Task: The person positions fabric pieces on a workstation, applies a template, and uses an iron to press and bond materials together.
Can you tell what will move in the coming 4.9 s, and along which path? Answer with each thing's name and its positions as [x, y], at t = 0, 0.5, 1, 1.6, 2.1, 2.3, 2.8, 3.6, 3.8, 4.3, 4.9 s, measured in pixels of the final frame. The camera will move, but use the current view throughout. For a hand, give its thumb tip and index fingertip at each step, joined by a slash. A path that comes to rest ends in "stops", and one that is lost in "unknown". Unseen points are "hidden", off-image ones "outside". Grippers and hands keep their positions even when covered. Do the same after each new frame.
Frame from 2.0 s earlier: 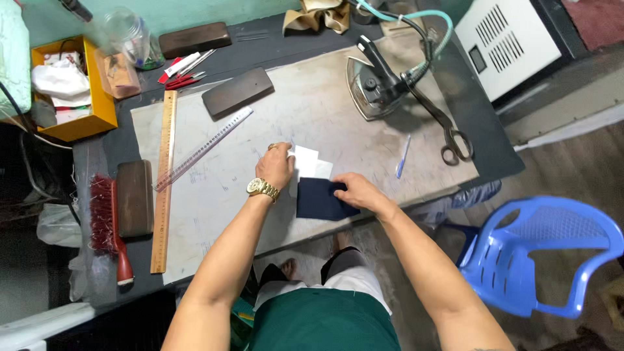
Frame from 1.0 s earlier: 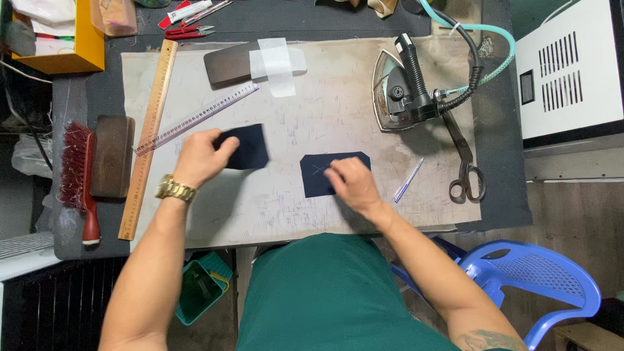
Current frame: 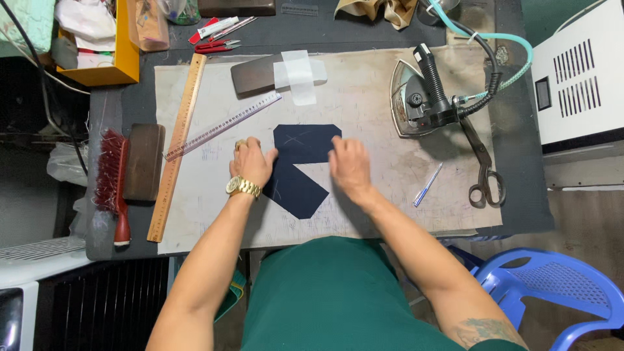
navy fabric piece: [296, 190] [309, 193] [298, 189] stops
steam iron: [424, 98] [424, 98] [424, 98] [420, 98] [315, 187] [276, 197] [293, 201] [304, 194] [272, 199] [305, 192] [265, 214]
clear plastic ruler: [223, 126] [223, 126] [223, 126] [223, 126] [222, 127] [219, 142] [176, 162] [167, 164] stops
left hand: [276, 150]/[258, 147] [286, 190]/[277, 196] [315, 168]/[313, 145] [274, 159]/[274, 144] [234, 150]/[230, 134] [215, 154]/[216, 141] [177, 178]/[169, 166] [196, 196]/[198, 192] [195, 197]/[197, 193] [192, 197]/[194, 194] [213, 191]/[208, 181]
right hand: [333, 156]/[331, 141] [339, 178]/[335, 164] [388, 126]/[392, 118] [415, 74]/[429, 60] [308, 188]/[322, 179] [264, 203]/[284, 191] [291, 201]/[312, 193] [295, 198]/[314, 189] [257, 211]/[272, 197] [293, 192]/[312, 183] [247, 217]/[266, 203]

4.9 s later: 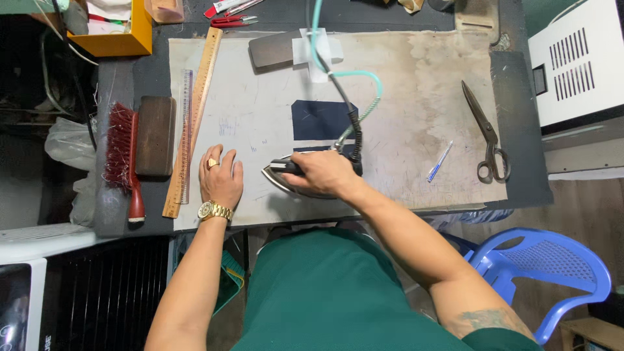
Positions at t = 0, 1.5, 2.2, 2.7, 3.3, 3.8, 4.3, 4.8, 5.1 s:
white interfacing strip: [316, 56] [316, 56] [316, 56] [316, 56] [316, 56] [316, 56] [315, 50] [330, 73] [334, 140]
steam iron: [307, 174] [349, 165] [340, 121] [336, 111] [309, 119] [384, 103] [413, 99] [421, 103] [421, 103]
left hand: [238, 162]/[233, 151] [236, 161]/[233, 151] [237, 161]/[232, 151] [238, 161]/[232, 152] [237, 160]/[232, 151] [246, 118]/[245, 112] [323, 21]/[321, 23] [328, 65]/[323, 55] [313, 133]/[311, 133]
right hand: [285, 180]/[301, 168] [338, 159]/[353, 156] [328, 114]/[342, 111] [324, 101]/[339, 98] [295, 113]/[307, 105] [381, 85]/[395, 84] [411, 65]/[425, 61] [340, 78]/[340, 59] [357, 133]/[355, 118]

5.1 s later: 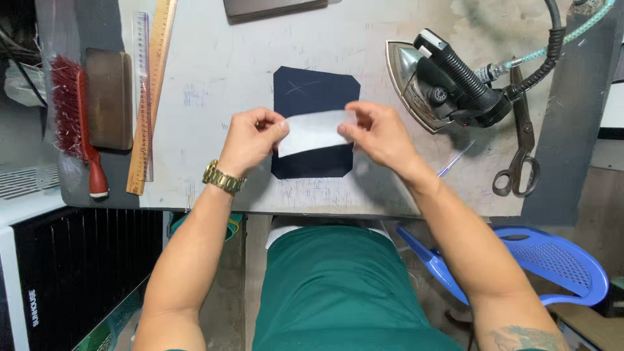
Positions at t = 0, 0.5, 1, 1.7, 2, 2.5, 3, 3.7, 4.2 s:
white interfacing strip: [315, 132] [315, 159] [314, 157] [314, 157] [314, 157] [314, 156] [309, 150] stops
steam iron: [441, 86] [441, 86] [441, 86] [441, 86] [441, 86] [441, 86] [428, 84] [342, 156] [281, 163]
left hand: [286, 124]/[285, 123] [287, 154]/[282, 158] [284, 149]/[278, 154] [284, 150]/[275, 150] [285, 170]/[286, 150] [285, 168]/[287, 146] [283, 170]/[286, 148] [281, 169]/[282, 147] [110, 111]/[91, 99]
right hand: [341, 132]/[344, 110] [338, 159]/[348, 149] [339, 158]/[352, 150] [339, 156]/[356, 149] [339, 156]/[357, 149] [340, 156]/[354, 151] [417, 61]/[445, 43] [317, 166]/[331, 146] [243, 184]/[262, 164]

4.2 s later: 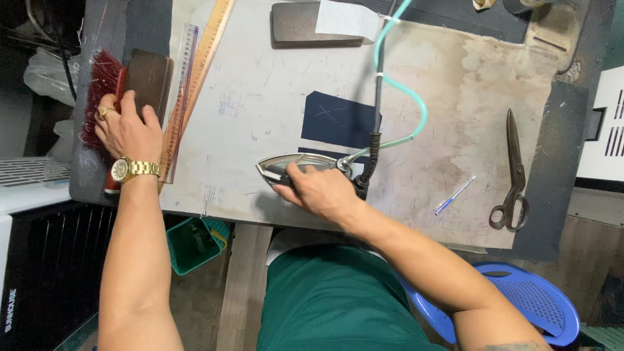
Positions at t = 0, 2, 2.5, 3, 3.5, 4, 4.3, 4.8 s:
white interfacing strip: [348, 20] [348, 20] [348, 20] [348, 20] [354, 82] [346, 114] stops
steam iron: [305, 176] [453, 141] stops
dark wooden block: [145, 93] [329, 185] stops
left hand: [148, 107]/[133, 93] [147, 264]/[110, 281] unknown
right hand: [276, 190]/[295, 174] [459, 131]/[477, 117] unknown

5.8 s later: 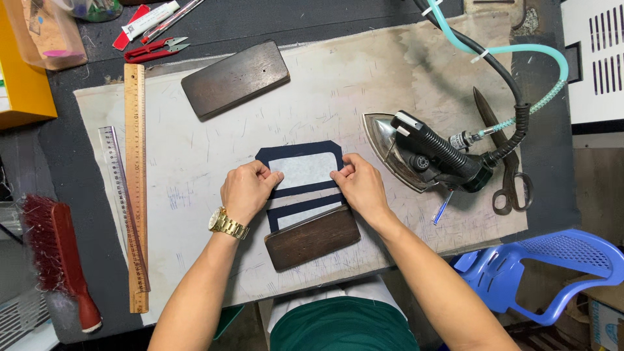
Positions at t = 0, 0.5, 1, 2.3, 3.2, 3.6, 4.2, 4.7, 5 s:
steam iron: [421, 153] [421, 153] [421, 153] [285, 177] [339, 162] [443, 122] [458, 134] stops
scorched tan pressing cloth: outside outside outside outside outside outside [277, 38] [324, 108] [313, 120]
left hand: [278, 177]/[269, 183] [277, 177]/[268, 183] [251, 180]/[242, 179] [195, 212]/[180, 206] [188, 200]/[183, 195] outside outside [219, 164]/[236, 154] [244, 199]/[257, 180]
right hand: [332, 176]/[340, 162] [332, 176]/[340, 161] [349, 168]/[357, 160] [262, 199]/[284, 180] [319, 160]/[344, 149] [438, 94]/[455, 88] outside [394, 167]/[388, 122] [383, 172]/[371, 162]

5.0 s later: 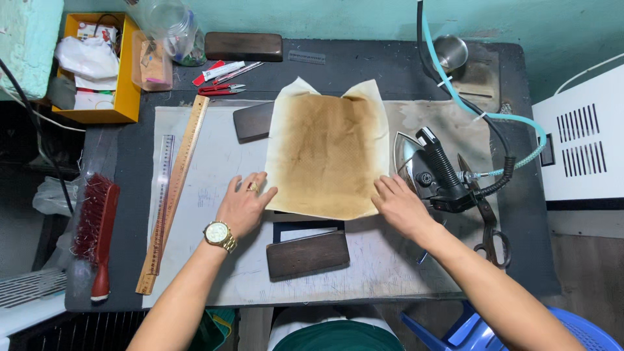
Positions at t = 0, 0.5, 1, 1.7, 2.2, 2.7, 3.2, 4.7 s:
steam iron: [431, 172] [429, 171] [308, 199] [309, 200] [314, 208] [296, 201] [326, 205] [315, 220]
dark wooden block: [307, 254] [312, 250] [247, 205] [216, 209] stops
left hand: [261, 203]/[275, 190] [316, 275]/[320, 251] [254, 219]/[244, 202] [225, 232]/[209, 217] stops
right hand: [378, 204]/[370, 194] [425, 149]/[432, 159] [305, 181]/[327, 179] [302, 188]/[326, 185] [297, 199]/[316, 190] [271, 187]/[292, 179] [305, 188]/[327, 182] [307, 222]/[323, 205]

